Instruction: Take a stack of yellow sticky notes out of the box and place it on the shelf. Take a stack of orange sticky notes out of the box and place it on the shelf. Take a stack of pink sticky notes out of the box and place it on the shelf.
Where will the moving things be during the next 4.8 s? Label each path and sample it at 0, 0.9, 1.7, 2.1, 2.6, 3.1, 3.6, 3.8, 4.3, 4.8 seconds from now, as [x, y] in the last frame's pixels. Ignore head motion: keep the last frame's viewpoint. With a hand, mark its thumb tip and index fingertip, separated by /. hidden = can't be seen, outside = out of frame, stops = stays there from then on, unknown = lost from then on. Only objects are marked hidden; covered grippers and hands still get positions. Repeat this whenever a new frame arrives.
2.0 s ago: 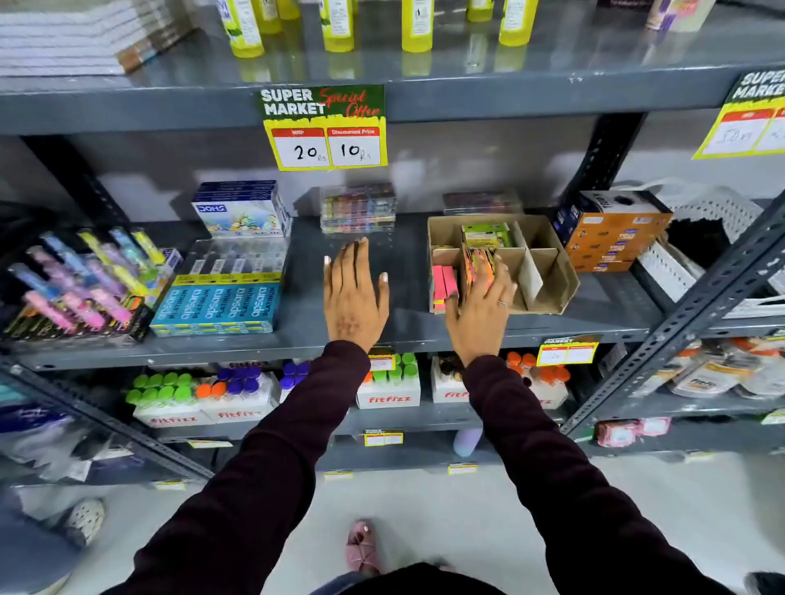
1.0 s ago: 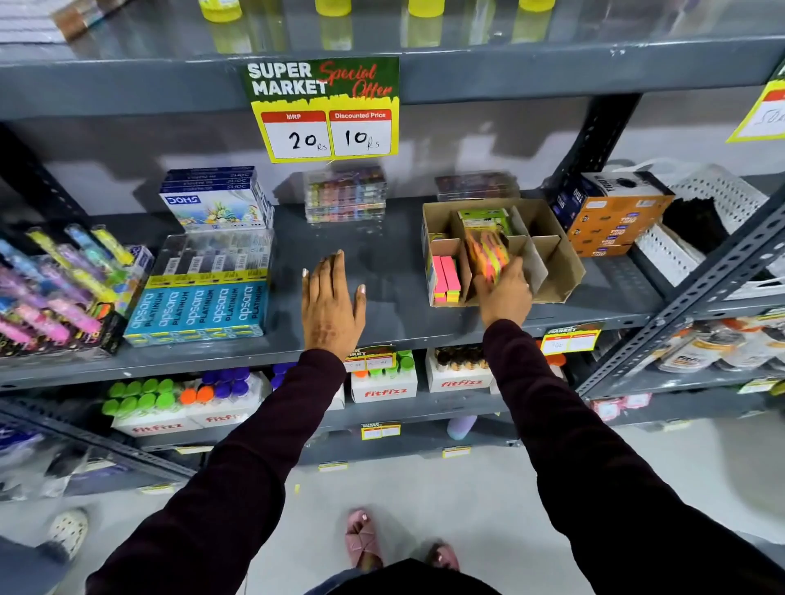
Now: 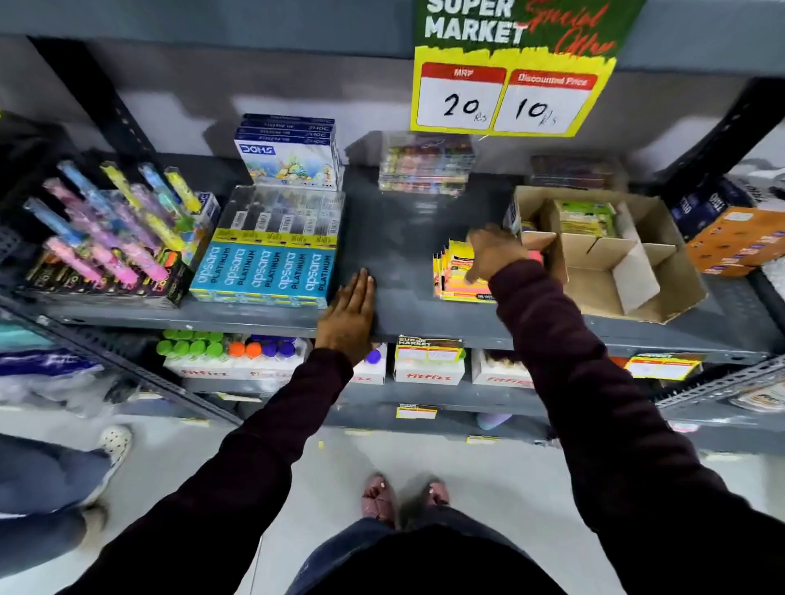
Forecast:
yellow sticky note pack: [464, 267] [376, 233] [383, 231] stops
orange sticky note pack: hidden [476, 265] [468, 270] [463, 223] [446, 224] [456, 221] stops
pink sticky note pack: hidden hidden hidden [467, 277] [467, 277] [464, 283] [409, 250] [389, 272] [403, 276] [403, 276]
yellow sticky note pack: hidden hidden hidden hidden hidden hidden hidden [470, 280] [459, 286] [416, 234]
right hand: [473, 279]/[475, 248] [387, 249]/[381, 234] [465, 281]/[472, 242] [463, 222]/[468, 205] [457, 256]/[462, 238] [458, 265]/[461, 244] [410, 240]/[410, 232] [398, 279]/[391, 270] [461, 300]/[463, 267] [426, 225]/[420, 213]

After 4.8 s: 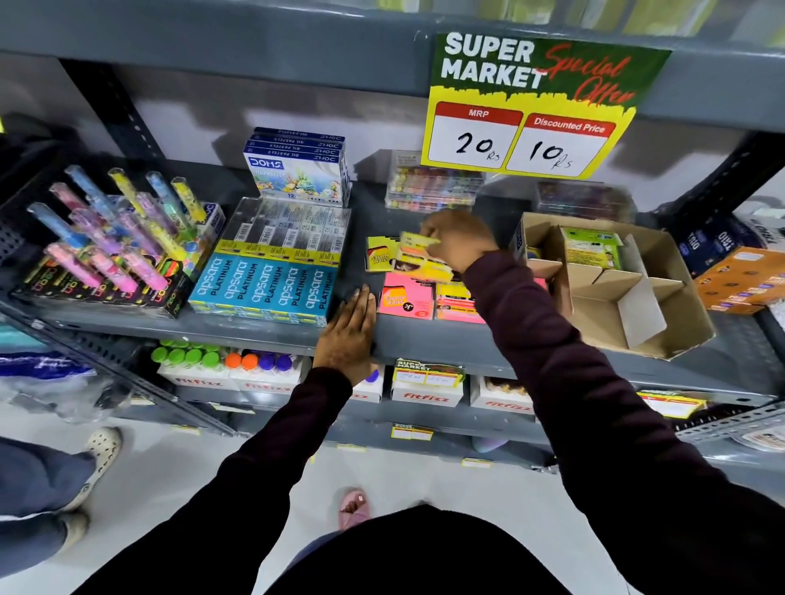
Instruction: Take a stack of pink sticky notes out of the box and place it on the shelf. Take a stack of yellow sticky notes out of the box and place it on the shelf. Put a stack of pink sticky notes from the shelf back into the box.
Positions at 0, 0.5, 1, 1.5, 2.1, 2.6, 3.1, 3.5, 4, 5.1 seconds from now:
yellow sticky note pack: [421, 256] [388, 251] stops
pink sticky note pack: [459, 303] [459, 303] [460, 298] [439, 277] [406, 292] [406, 292] [406, 292] [406, 292] [404, 291] [586, 319]
orange sticky note pack: hidden hidden hidden [456, 300] [456, 300] [463, 301] [465, 294] [459, 249] stops
left hand: [373, 343]/[367, 292] [382, 355]/[368, 292] [381, 360]/[367, 293] [372, 357]/[367, 294] [376, 362]/[367, 296] [379, 360]/[367, 296] [382, 351]/[368, 291] [382, 354]/[367, 292] [385, 355]/[367, 293] [386, 365]/[366, 295]
right hand: [431, 247]/[426, 235] [405, 262]/[399, 255] [460, 316]/[464, 281] [445, 268]/[443, 252] [440, 305]/[447, 280] [457, 322]/[477, 287] [470, 282]/[483, 280] [479, 255]/[473, 256] [407, 324]/[415, 273] [573, 299]/[594, 312]

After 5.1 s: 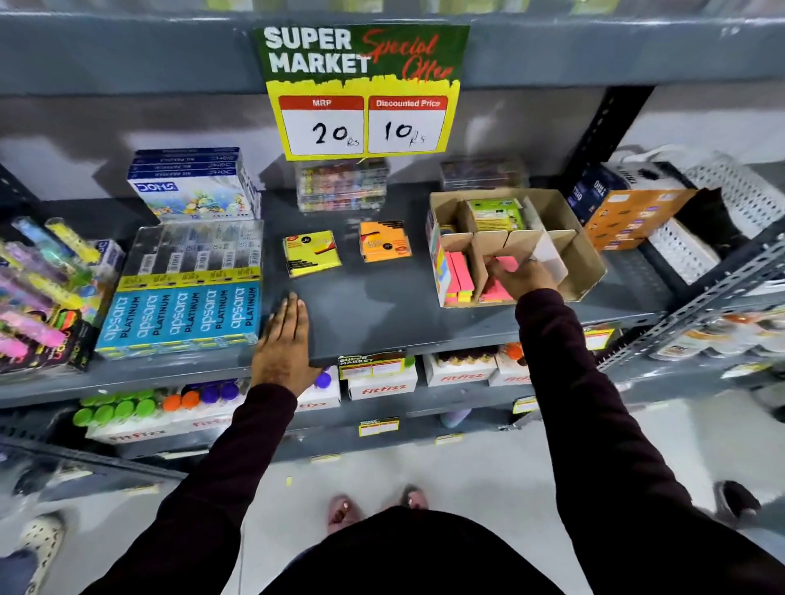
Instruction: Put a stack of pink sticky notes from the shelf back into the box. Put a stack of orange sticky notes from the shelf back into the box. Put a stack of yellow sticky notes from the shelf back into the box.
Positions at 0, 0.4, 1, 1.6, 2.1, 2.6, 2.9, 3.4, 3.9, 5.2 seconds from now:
yellow sticky note pack: [312, 253] [312, 253] [312, 253] [312, 253] [312, 253] [312, 253] [312, 253] [312, 253] [307, 250] [503, 261]
orange sticky note pack: [384, 240] [384, 240] [378, 236] [391, 236] [499, 254] [500, 264] [502, 267] [504, 270] [506, 272] hidden
left hand: [330, 367]/[295, 302] [320, 361]/[296, 301] [320, 364]/[296, 302] [318, 362]/[297, 302] [329, 368]/[296, 304] [329, 371]/[297, 305] [329, 368]/[296, 303] [315, 361]/[296, 300] [318, 352]/[298, 301] [328, 370]/[295, 301]
right hand: [488, 264]/[510, 272] [455, 231]/[474, 243] [357, 255]/[400, 227] [384, 258]/[421, 246] [476, 262]/[494, 266] [494, 270]/[504, 261] [491, 273]/[506, 263] [486, 249]/[512, 241] [290, 265]/[336, 240] [491, 276]/[517, 256]

